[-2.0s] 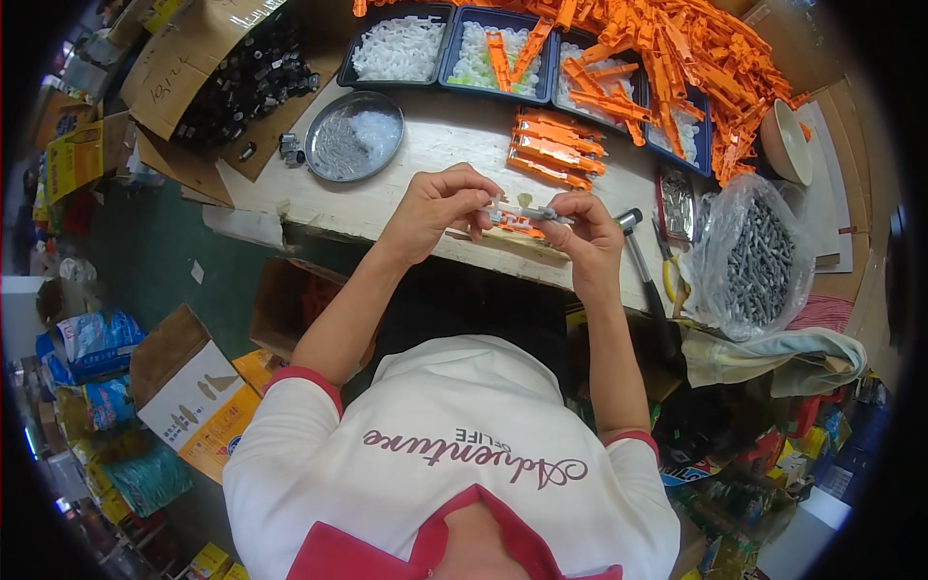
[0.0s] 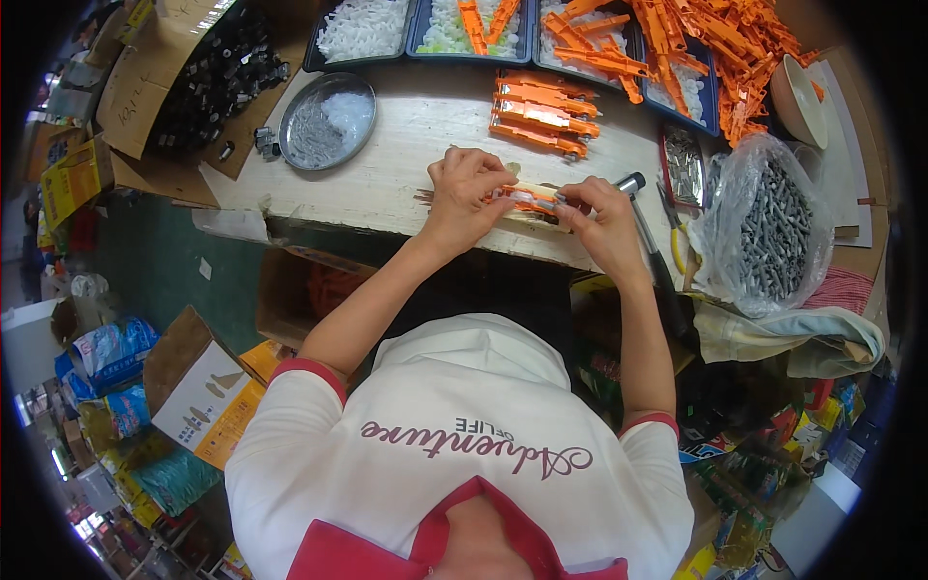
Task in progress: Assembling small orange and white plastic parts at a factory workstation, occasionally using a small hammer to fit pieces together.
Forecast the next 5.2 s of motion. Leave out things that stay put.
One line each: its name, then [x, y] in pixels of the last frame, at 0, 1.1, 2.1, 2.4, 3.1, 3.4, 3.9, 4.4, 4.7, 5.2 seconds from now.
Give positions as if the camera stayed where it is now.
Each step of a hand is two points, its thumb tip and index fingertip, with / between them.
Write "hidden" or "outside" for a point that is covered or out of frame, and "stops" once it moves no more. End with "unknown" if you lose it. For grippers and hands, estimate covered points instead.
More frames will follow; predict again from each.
orange plastic housing cover: [599, 61] [599, 61] [599, 61] [599, 61] [635, 51] [562, 207] [545, 176] [490, 191] [505, 194] [524, 199]
left hand: [510, 206]/[514, 187] [510, 204]/[512, 192] [505, 208]/[512, 205] [505, 208]/[514, 202] [507, 207]/[513, 191] [541, 235]/[542, 201] [519, 252]/[519, 222] [470, 203]/[473, 161] [469, 202]/[494, 175] [462, 203]/[507, 197]
right hand: [563, 210]/[565, 194] [557, 210]/[559, 195] [583, 223]/[556, 205] [572, 222]/[554, 211] [635, 67]/[626, 54] [580, 208]/[573, 179] [559, 192]/[556, 157] [509, 200]/[486, 181] [545, 193]/[544, 160] [639, 223]/[645, 205]

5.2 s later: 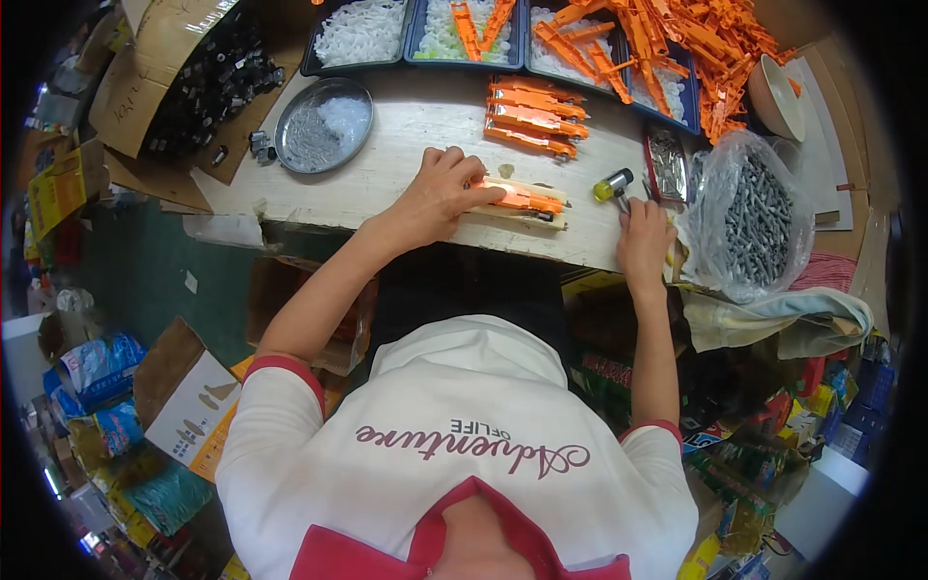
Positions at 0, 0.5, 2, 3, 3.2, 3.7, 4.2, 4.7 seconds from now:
small hammer with yellow tip: [637, 232] [614, 241] [572, 207] [568, 200] [628, 210] [628, 223] stops
orange plastic housing half: hidden hidden hidden hidden [521, 205] [545, 96] [558, 87] [551, 90]
orange plastic housing cover: [518, 199] [518, 195] [513, 194] [504, 193] [520, 198] [539, 94] [547, 88] [545, 87]
thin orange plastic stick: [616, 67] [616, 67] [616, 67] [616, 67] [616, 67] [616, 67] [623, 62] [621, 144]
left hand: [458, 205]/[501, 197] [458, 197]/[508, 200] [474, 195]/[494, 152] [500, 232]/[516, 217] [493, 201]/[507, 188] [522, 98]/[535, 91] [508, 102]/[517, 91] [530, 169]/[530, 154]
right hand: [625, 219]/[631, 203] [601, 221]/[602, 207] [541, 178]/[553, 183] [544, 176]/[548, 174] [617, 186]/[620, 178] [637, 170]/[634, 150] [636, 80]/[632, 68] [620, 151]/[625, 142]

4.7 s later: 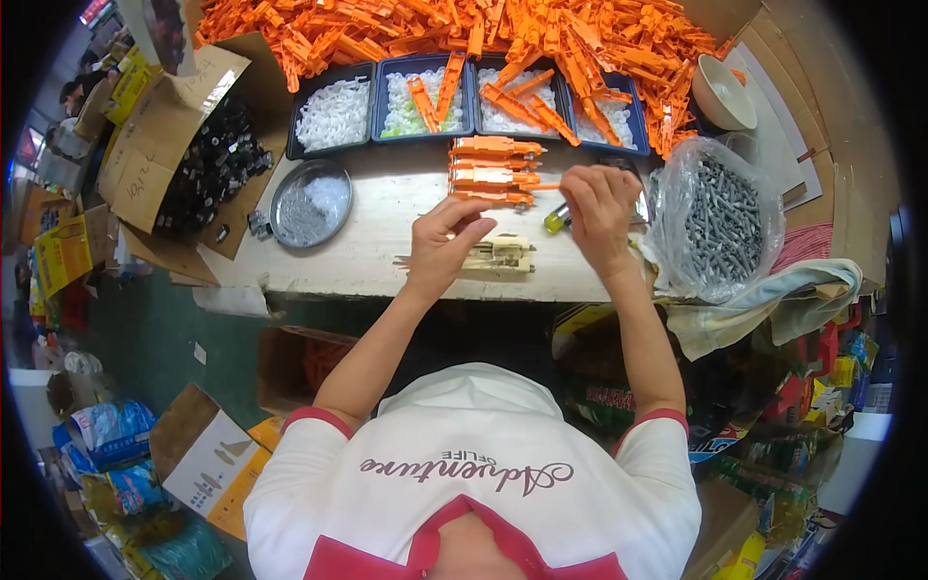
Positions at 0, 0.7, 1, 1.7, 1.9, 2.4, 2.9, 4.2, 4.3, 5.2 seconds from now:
thin orange plastic stick: [551, 186] [555, 330] hidden hidden hidden hidden hidden hidden hidden hidden
small grey square piece: [261, 229] [261, 229] [261, 229] [261, 229] [261, 229] [267, 226] [264, 238] [266, 253] [265, 254] [449, 247]
orange plastic housing half: [448, 87] [448, 87] [448, 87] [448, 87] [448, 87] [448, 87] [448, 87] [485, 239] [494, 250] [481, 249]
left hand: [487, 223]/[487, 209] [471, 322]/[482, 314] [464, 327]/[472, 319] [360, 289]/[361, 279] [297, 278]/[296, 270] [277, 227]/[264, 223] [281, 244]/[273, 234] [269, 259]/[266, 249] [269, 260]/[264, 248] [441, 256]/[447, 241]
right hand: [567, 190]/[568, 182] [550, 341]/[546, 338] [578, 288]/[575, 286] [569, 331]/[563, 335] [553, 337]/[550, 338] [489, 219]/[489, 216] [540, 95]/[540, 92] [470, 248]/[464, 222] [461, 268]/[456, 233] [492, 255]/[493, 235]

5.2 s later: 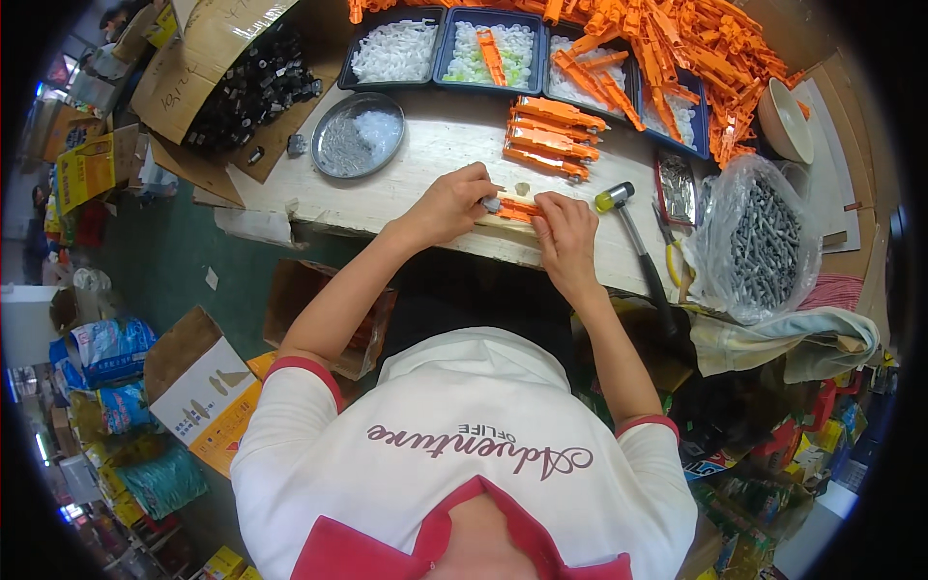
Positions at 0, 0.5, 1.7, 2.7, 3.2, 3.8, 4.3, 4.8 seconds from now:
small white plastic piece: hidden hidden hidden [519, 193] [521, 224] [506, 211] [501, 204] hidden
left hand: [483, 211]/[493, 197] [487, 204]/[486, 199] [477, 65]/[476, 62] [516, 194]/[523, 179] [523, 231]/[530, 207] [506, 220]/[513, 204] [494, 200]/[498, 189] [503, 205]/[503, 194]
right hand: [538, 220]/[542, 201] [535, 220]/[537, 201] [677, 194]/[677, 194] [631, 198]/[632, 195] [545, 221]/[547, 217] [524, 219]/[526, 209] [519, 206]/[523, 203] [522, 208]/[520, 200]

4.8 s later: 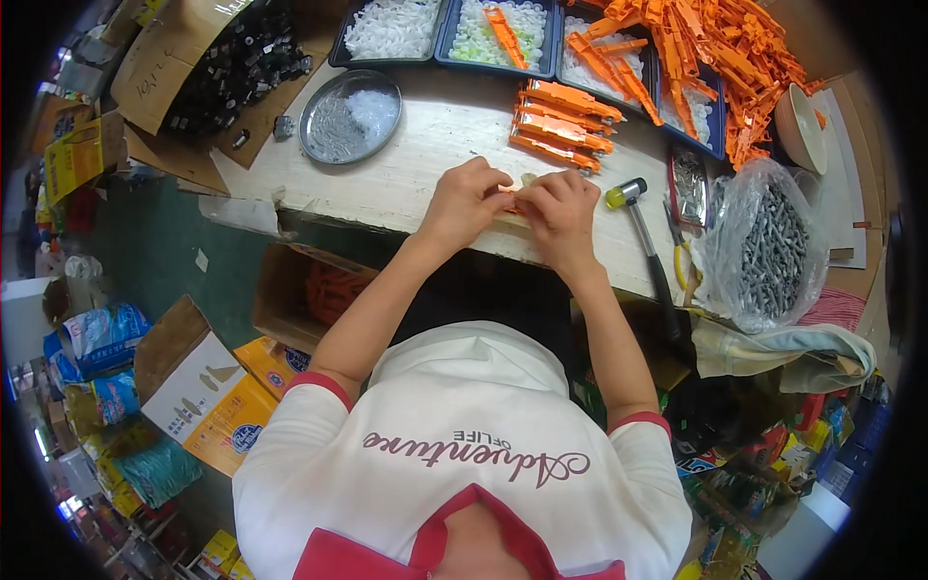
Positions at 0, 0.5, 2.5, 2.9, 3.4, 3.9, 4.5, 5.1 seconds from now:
small white plastic piece: hidden hidden hidden hidden hidden hidden [635, 177] [574, 213]
left hand: [507, 198]/[508, 186] [568, 88]/[565, 86] [518, 202]/[523, 188] [516, 213]/[519, 201] [667, 126]/[666, 123] [664, 119]/[666, 117] [636, 181]/[641, 174] [572, 219]/[578, 213]
right hand: [528, 202]/[526, 194] [604, 209]/[606, 200] [544, 211]/[544, 204] [547, 214]/[546, 204] [682, 201]/[683, 196] [678, 192]/[675, 188] [681, 192]/[681, 185] [599, 212]/[593, 204]

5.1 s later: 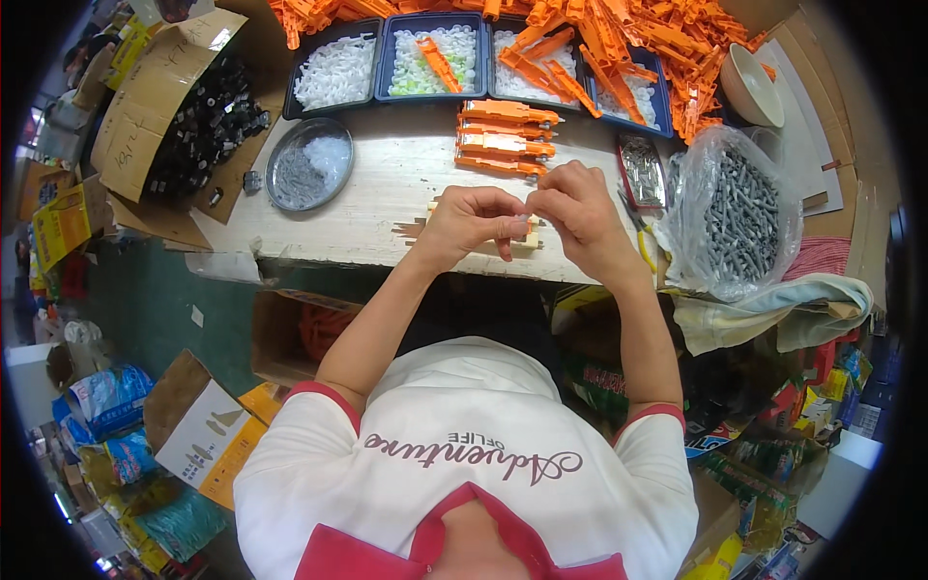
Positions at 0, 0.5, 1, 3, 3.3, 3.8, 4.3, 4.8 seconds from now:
small white plastic piece: [522, 217] [514, 215] [508, 212] [483, 216] hidden hidden hidden hidden
left hand: [520, 224]/[527, 217] [515, 222]/[510, 212] [498, 212]/[497, 209] [479, 227]/[476, 223] [483, 225]/[476, 221] [484, 219]/[482, 207] [370, 72]/[359, 66] [334, 72]/[334, 63]
right hand: [545, 212]/[536, 206] [528, 217]/[519, 204] [519, 224]/[521, 216] [505, 220]/[499, 214] [564, 214]/[564, 209] [721, 222]/[733, 209] [717, 221]/[721, 213] [721, 220]/[726, 215]

